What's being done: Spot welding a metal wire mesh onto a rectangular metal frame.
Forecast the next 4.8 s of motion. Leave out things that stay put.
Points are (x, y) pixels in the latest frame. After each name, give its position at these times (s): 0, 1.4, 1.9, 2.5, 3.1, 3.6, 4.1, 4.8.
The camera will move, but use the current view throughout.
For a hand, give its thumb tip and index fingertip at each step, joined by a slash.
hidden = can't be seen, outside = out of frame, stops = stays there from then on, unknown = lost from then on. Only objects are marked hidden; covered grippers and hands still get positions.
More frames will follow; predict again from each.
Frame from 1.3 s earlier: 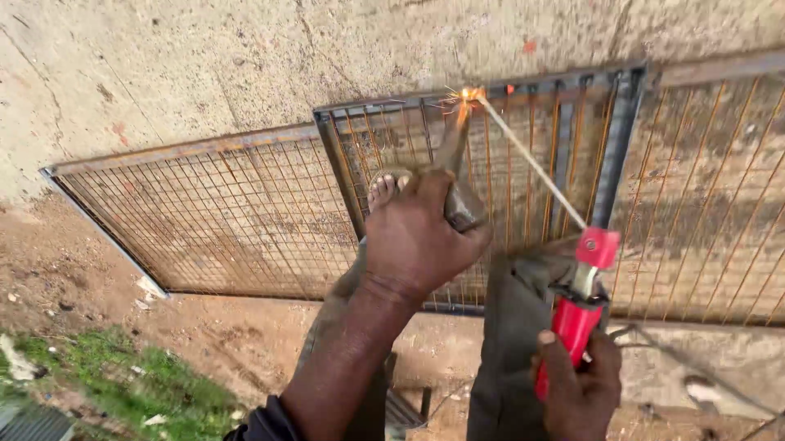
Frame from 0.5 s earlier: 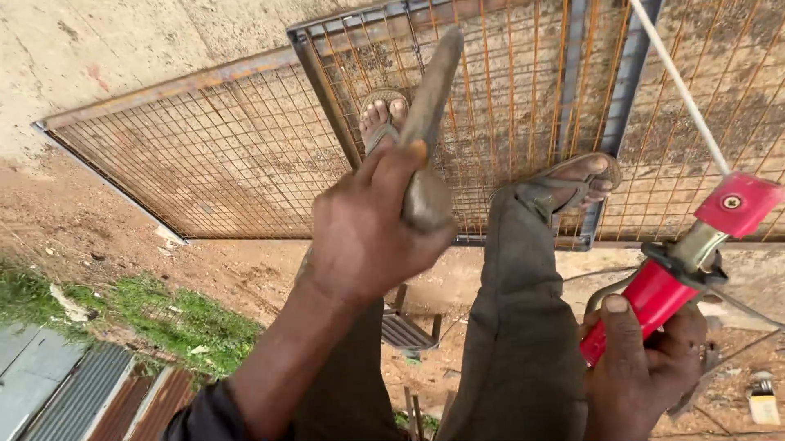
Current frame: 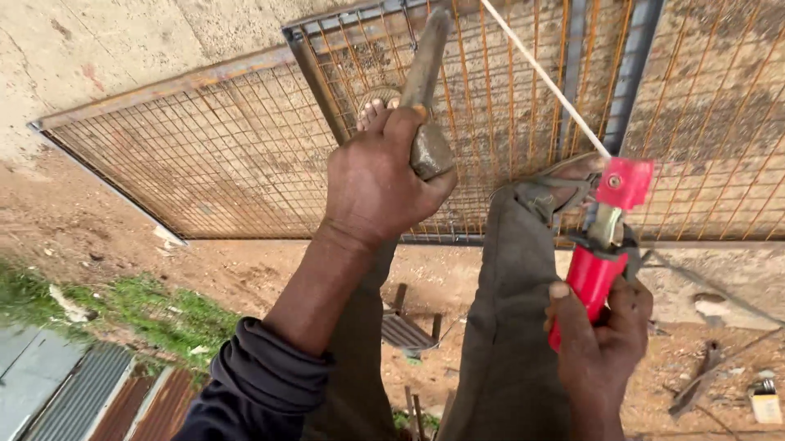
metal hammer: (422, 108) (420, 59) (420, 65) (423, 58) (393, 63) (408, 73) (419, 75) (424, 73)
red electrode holder with welding rod: (599, 255) (562, 204) (564, 203) (569, 196) (560, 202) (568, 194) (565, 196) (574, 186)
left hand: (446, 161)/(416, 108) (452, 127)/(410, 76) (457, 129)/(417, 74) (454, 116)/(416, 61) (420, 100)/(375, 53) (428, 103)/(396, 62) (452, 127)/(407, 51) (463, 129)/(427, 88)
right hand: (561, 287)/(587, 270) (533, 241)/(550, 230) (533, 236)/(547, 232) (537, 237)/(552, 227) (523, 239)/(547, 225) (531, 234)/(546, 222) (532, 232)/(549, 220) (546, 221)/(552, 218)

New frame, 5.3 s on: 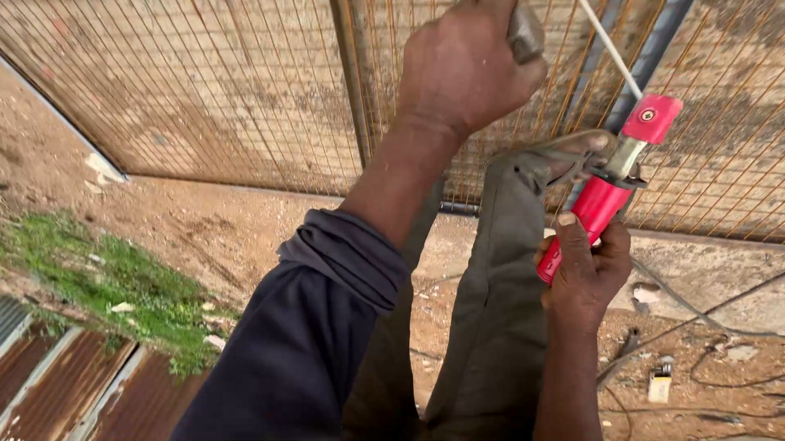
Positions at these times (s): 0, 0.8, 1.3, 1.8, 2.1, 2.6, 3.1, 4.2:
metal hammer: (522, 25) (419, 58) (437, 51) (443, 40) (442, 35) (447, 30) (447, 30) (443, 44)
red electrode holder with welding rod: (610, 184) (564, 176) (566, 160) (558, 147) (559, 146) (567, 148) (565, 149) (568, 163)
left hand: (530, 62)/(503, 18) (448, 108)/(413, 52) (464, 103)/(429, 51) (472, 109)/(440, 61) (472, 106)/(442, 52) (483, 106)/(451, 57) (483, 103)/(451, 55) (469, 93)/(433, 32)
right hand: (568, 218)/(578, 213) (524, 207)/(545, 199) (529, 195)/(550, 187) (522, 184)/(544, 176) (522, 185)/(547, 174) (529, 184)/(550, 176) (531, 185)/(551, 178) (530, 199)/(554, 190)

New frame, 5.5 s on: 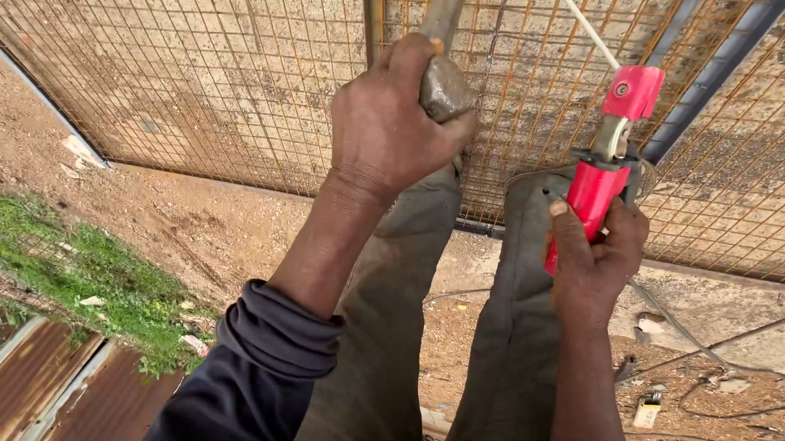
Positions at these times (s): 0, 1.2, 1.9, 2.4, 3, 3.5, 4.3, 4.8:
metal hammer: (442, 59) (481, 31) (479, 34) (477, 39) (480, 27) stops
red electrode holder with welding rod: (601, 167) (588, 158) (586, 161) (583, 162) (598, 181) (584, 160) (587, 161) (589, 175)
left hand: (465, 106)/(432, 45) (498, 92)/(468, 37) (500, 107)/(468, 47) (502, 108)/(468, 49) (501, 80)/(470, 8) (510, 79)/(474, 13) (512, 102)/(473, 32) (509, 84)/(475, 14)
right hand: (557, 209)/(584, 198) (552, 197)/(569, 189) (553, 200)/(564, 191) (549, 200)/(560, 193) (559, 218)/(585, 206) (548, 200)/(569, 189) (550, 199)/(572, 187) (551, 212)/(573, 199)

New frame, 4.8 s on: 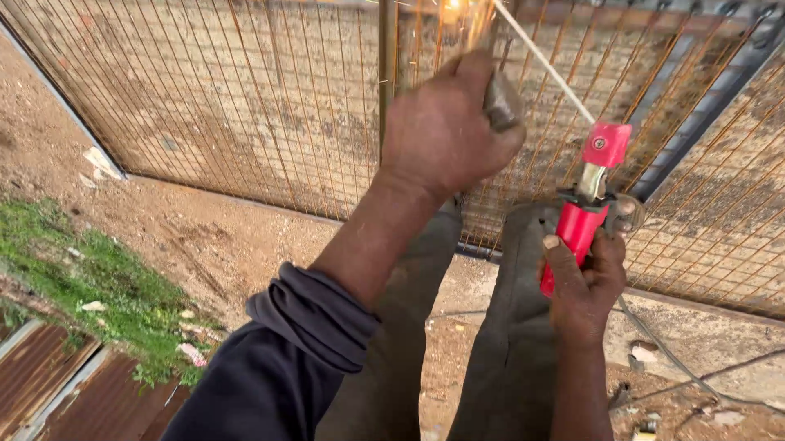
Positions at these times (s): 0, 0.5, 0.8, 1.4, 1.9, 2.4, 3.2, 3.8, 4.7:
metal hammer: (491, 76) (477, 69) (439, 75) (451, 53) (464, 51) (458, 56) (458, 55) (466, 51) (454, 45)
red electrode holder with welding rod: (585, 206) (599, 190) (590, 183) (584, 178) (579, 177) (580, 181) (576, 176) (576, 175) (583, 189)
left hand: (513, 124)/(483, 62) (498, 105)/(473, 43) (466, 107)/(441, 38) (468, 92)/(437, 43) (486, 110)/(451, 59) (482, 102)/(445, 48) (481, 103)/(445, 41) (488, 111)/(449, 48) (474, 87)/(443, 27)
right hand: (550, 239)/(569, 227) (564, 230)/(589, 214) (555, 220)/(579, 208) (553, 212)/(573, 197) (546, 211)/(560, 206) (548, 220)/(564, 208) (545, 214)/(564, 201) (542, 211)/(558, 200) (548, 225)/(568, 210)

